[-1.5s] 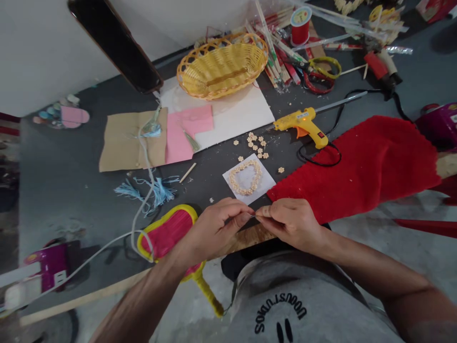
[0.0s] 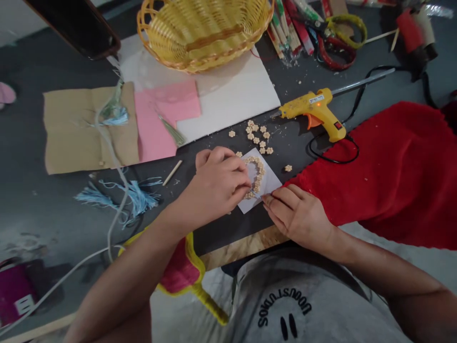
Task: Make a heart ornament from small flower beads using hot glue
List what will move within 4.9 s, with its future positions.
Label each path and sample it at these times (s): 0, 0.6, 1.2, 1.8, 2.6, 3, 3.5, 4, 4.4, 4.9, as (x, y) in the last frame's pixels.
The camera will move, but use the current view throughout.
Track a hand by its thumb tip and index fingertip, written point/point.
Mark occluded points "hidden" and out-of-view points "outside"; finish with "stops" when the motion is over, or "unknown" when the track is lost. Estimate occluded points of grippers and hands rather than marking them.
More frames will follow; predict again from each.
light blue tassel: (258, 198) (259, 199) (258, 199) (258, 200) (284, 208) (286, 207) (267, 203) stops
right hand: (268, 207)/(261, 200) (268, 206)/(262, 201) (267, 205)/(262, 202) (267, 210)/(262, 204) (313, 154)/(315, 140) (318, 132)/(328, 119) (276, 204)/(278, 206) (276, 207)/(278, 211) stops

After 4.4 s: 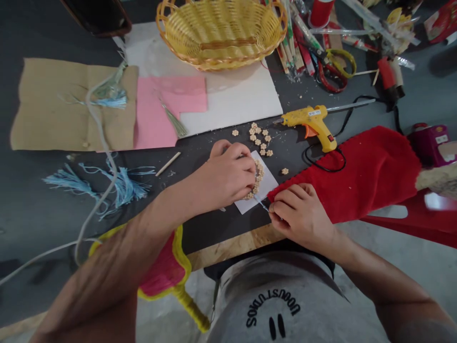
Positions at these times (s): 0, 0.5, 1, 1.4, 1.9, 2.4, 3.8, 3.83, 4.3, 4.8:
light blue tassel: (264, 205) (264, 205) (269, 210) (282, 214) (276, 214) (266, 210) (284, 216) stops
yellow hot glue gun: (313, 121) (313, 121) (313, 121) (311, 120) (312, 121) (312, 121) (311, 119) (310, 119) (381, 99) (318, 195)
left hand: (256, 183)/(248, 190) (256, 184)/(249, 191) (257, 186)/(250, 192) (255, 188)/(251, 193) (255, 186)/(251, 193) (257, 197)/(250, 196) (256, 197)/(252, 196) stops
right hand: (272, 209)/(273, 212) (273, 209)/(274, 214) (275, 216)/(279, 216) (316, 135)/(326, 131) (281, 196)/(285, 190) (272, 211)/(273, 215) (309, 130)/(321, 130) (309, 130)/(320, 131) (380, 109)/(346, 120) (321, 212)/(316, 186)

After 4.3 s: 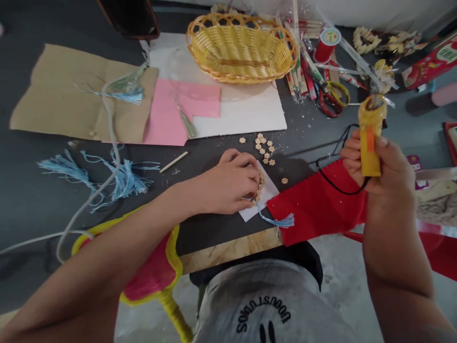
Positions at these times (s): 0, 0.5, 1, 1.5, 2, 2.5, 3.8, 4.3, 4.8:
light blue tassel: (281, 222) (281, 221) (280, 222) (279, 222) (280, 222) (280, 222) (280, 221) (270, 219) (267, 219)
yellow hot glue gun: (371, 129) (317, 205) (299, 209) (298, 209) (300, 211) (336, 167) (321, 152) stops
left hand: (255, 200)/(252, 201) (254, 201)/(251, 200) (255, 201)/(251, 199) (256, 200)/(251, 200) (255, 200)/(251, 201) (255, 207)/(252, 201) (255, 200)/(266, 192) stops
right hand: (369, 137)/(341, 142) (317, 220)/(314, 196) (297, 222)/(290, 200) (295, 222)/(289, 200) (296, 222)/(293, 201) (339, 170)/(325, 177) (280, 202)/(272, 193) (274, 220)/(276, 213) (272, 222)/(275, 225)

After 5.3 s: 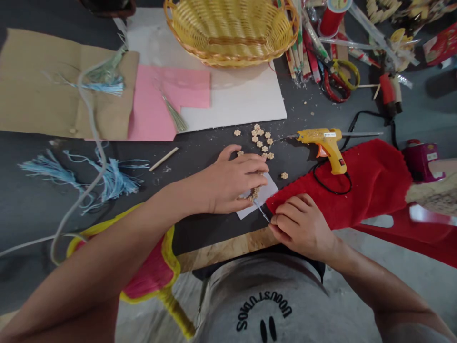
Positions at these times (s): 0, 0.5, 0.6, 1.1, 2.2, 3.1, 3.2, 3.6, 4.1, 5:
light blue tassel: (266, 217) (266, 217) (266, 217) (266, 217) (278, 221) (278, 221) (278, 221) (278, 221) (278, 221) (266, 218)
flower bead heart: (253, 191) (253, 191) (253, 191) (253, 191) (247, 184) stops
small white paper square: (259, 192) (259, 192) (259, 192) (259, 192) (259, 191) (250, 185) stops
left hand: (253, 200)/(265, 188) (252, 200)/(265, 189) (253, 200)/(264, 188) (254, 200)/(265, 187) (246, 207)/(262, 176) (245, 200)/(246, 157) (244, 199)/(246, 157) (244, 198)/(247, 159) (246, 197)/(247, 159) (250, 202)/(247, 158)
right hand: (272, 222)/(277, 225) (270, 223)/(276, 225) (270, 223)/(276, 225) (270, 222)/(276, 225) (291, 206)/(284, 203) (263, 196)/(259, 196) (263, 196)/(259, 196) (263, 195)/(260, 198) (260, 197)/(257, 195) (268, 221)/(276, 217)

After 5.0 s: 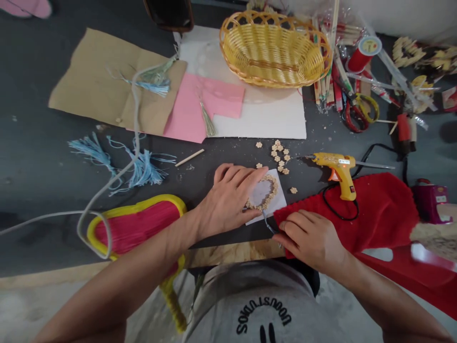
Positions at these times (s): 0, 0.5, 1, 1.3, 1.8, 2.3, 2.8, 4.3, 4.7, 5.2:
light blue tassel: (271, 230) (281, 240) stops
short wooden stick: (189, 158) (189, 158) (247, 169) (293, 177) (268, 197) (268, 198) (266, 200) (269, 202) (269, 204) (268, 208)
right hand: (275, 233)/(282, 231) (230, 171)/(229, 175) (172, 137)/(184, 146) (295, 175)/(291, 177) (270, 197)/(268, 197) (271, 197)/(268, 199) (270, 199)/(265, 200) (274, 201)/(269, 204) (276, 203)/(271, 207) (277, 210)/(271, 214)

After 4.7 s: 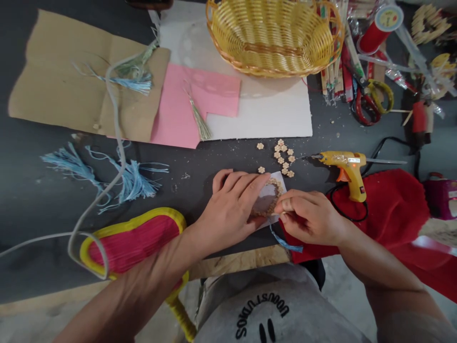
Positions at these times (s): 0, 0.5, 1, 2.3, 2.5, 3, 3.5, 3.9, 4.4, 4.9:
light blue tassel: (288, 246) (288, 246) (288, 246) (288, 246) (288, 246) (294, 251) (292, 249) (298, 253) (292, 254) (284, 245)
flower bead heart: (266, 198) (266, 198) (266, 197) (267, 201) (266, 198) (269, 201) (275, 197) (286, 209) (281, 216) (270, 201)
small white paper square: (268, 200) (269, 201) (269, 203) (270, 205) (269, 202) (274, 204) (283, 202) (293, 214) (289, 213) (278, 200)
short wooden stick: (276, 212) (275, 219) (288, 228) hidden hidden hidden hidden hidden hidden (332, 218)
left hand: (266, 214)/(270, 177) (266, 215)/(270, 178) (263, 215)/(271, 178) (262, 214)/(271, 174) (263, 213)/(271, 173) (265, 215)/(275, 174) (267, 213)/(295, 172) (276, 230)/(294, 171) (266, 225)/(315, 217) (254, 207)/(293, 198)
right hand: (283, 214)/(279, 219) (285, 221)/(279, 226) (295, 230)/(289, 233) (293, 205)/(284, 188) (286, 203)/(280, 192) (297, 205)/(292, 193) (301, 213)/(299, 180) (305, 233)/(299, 188) (303, 217)/(309, 182) (351, 185)/(362, 177)

